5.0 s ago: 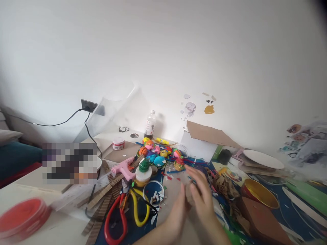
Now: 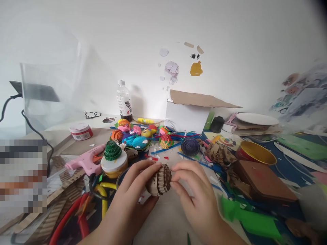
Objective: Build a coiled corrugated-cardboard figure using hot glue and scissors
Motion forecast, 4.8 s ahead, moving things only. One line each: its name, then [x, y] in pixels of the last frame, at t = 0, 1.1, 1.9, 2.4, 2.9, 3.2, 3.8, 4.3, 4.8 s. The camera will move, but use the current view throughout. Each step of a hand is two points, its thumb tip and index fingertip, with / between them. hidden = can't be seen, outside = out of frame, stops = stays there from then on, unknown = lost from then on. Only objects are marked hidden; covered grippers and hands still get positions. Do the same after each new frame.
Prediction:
coiled brown corrugated-cardboard ball: [159, 180] [158, 182] [157, 185] [159, 189] [159, 188] [155, 186] stops
left hand: [152, 184]/[160, 165] [162, 196]/[161, 165] [167, 199]/[165, 170] [169, 203]/[169, 174] [166, 199]/[167, 174] [160, 189]/[160, 174] [162, 193]/[161, 171] [159, 187]/[161, 170] [157, 188]/[161, 166]
right hand: [176, 179]/[172, 185] [171, 184]/[163, 173] [169, 190]/[162, 173] [170, 194]/[162, 173] [169, 192]/[163, 177] [162, 194]/[160, 175] [165, 184]/[162, 171] [168, 182]/[163, 172] [167, 189]/[160, 178]

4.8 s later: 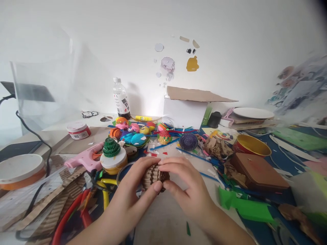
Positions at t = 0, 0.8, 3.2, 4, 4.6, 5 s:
coiled brown corrugated-cardboard ball: [155, 178] [157, 175] [166, 169] [166, 164] stops
left hand: [156, 181]/[159, 159] [157, 183]/[161, 161] [165, 180]/[162, 156] [148, 219]/[171, 208] [124, 110]/[130, 113] [148, 158]/[154, 156]
right hand: [165, 181]/[158, 170] [165, 176]/[158, 159] unknown

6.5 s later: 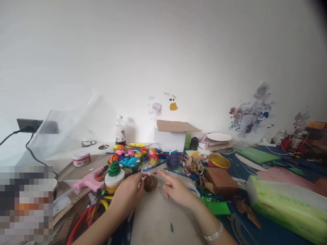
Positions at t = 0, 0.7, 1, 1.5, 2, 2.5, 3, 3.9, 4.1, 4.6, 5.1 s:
coiled brown corrugated-cardboard ball: [150, 183] [153, 187] [156, 199] [158, 188] [154, 184] [154, 184] [151, 179] [156, 189] [155, 189] [155, 188] [156, 185]
left hand: [142, 180]/[145, 176] [144, 185]/[150, 175] [149, 190]/[154, 178] [151, 198]/[159, 180] [154, 191]/[155, 174] [153, 191]/[158, 175] [155, 187]/[152, 169] [156, 197]/[160, 179] [156, 195]/[159, 179] [155, 193]/[158, 178] [157, 194]/[155, 170]
right hand: [165, 187]/[158, 170] [169, 183]/[165, 175] [169, 184]/[164, 176] [167, 179]/[161, 183] [161, 184]/[158, 176] [161, 181]/[155, 171] [160, 185]/[157, 172] [163, 184]/[156, 174] [161, 186]/[156, 174] [162, 184]/[156, 173] [165, 180]/[158, 172]

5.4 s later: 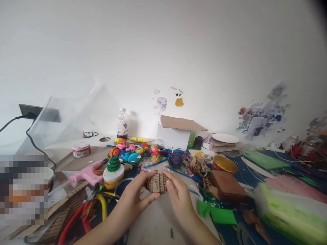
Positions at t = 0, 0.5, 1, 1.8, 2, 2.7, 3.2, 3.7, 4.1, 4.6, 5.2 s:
left hand: [157, 192]/[156, 175] [153, 189]/[159, 170] [152, 184]/[153, 172] [151, 186]/[153, 183] [151, 186]/[150, 187] [149, 182]/[151, 183] [152, 183]/[151, 192] [152, 183]/[148, 194] [153, 185]/[151, 194] [152, 186]/[151, 194] [153, 183]/[153, 192]
right hand: [167, 180]/[160, 171] [159, 186]/[159, 172] [160, 179]/[158, 180] [157, 185]/[160, 175] [157, 187]/[158, 177] [157, 186]/[160, 177] [158, 185]/[161, 176] [159, 185]/[162, 174] [159, 186]/[164, 172] stops

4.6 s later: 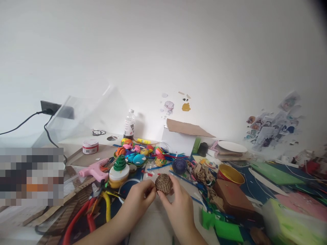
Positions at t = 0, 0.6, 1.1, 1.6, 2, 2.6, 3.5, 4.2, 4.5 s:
right hand: [163, 191]/[168, 176] [163, 189]/[169, 176] [162, 190]/[169, 175] [162, 190]/[164, 178] [162, 190]/[165, 178] [164, 187]/[164, 177] [166, 186]/[163, 179] [168, 185]/[162, 180] [172, 183]/[161, 188]

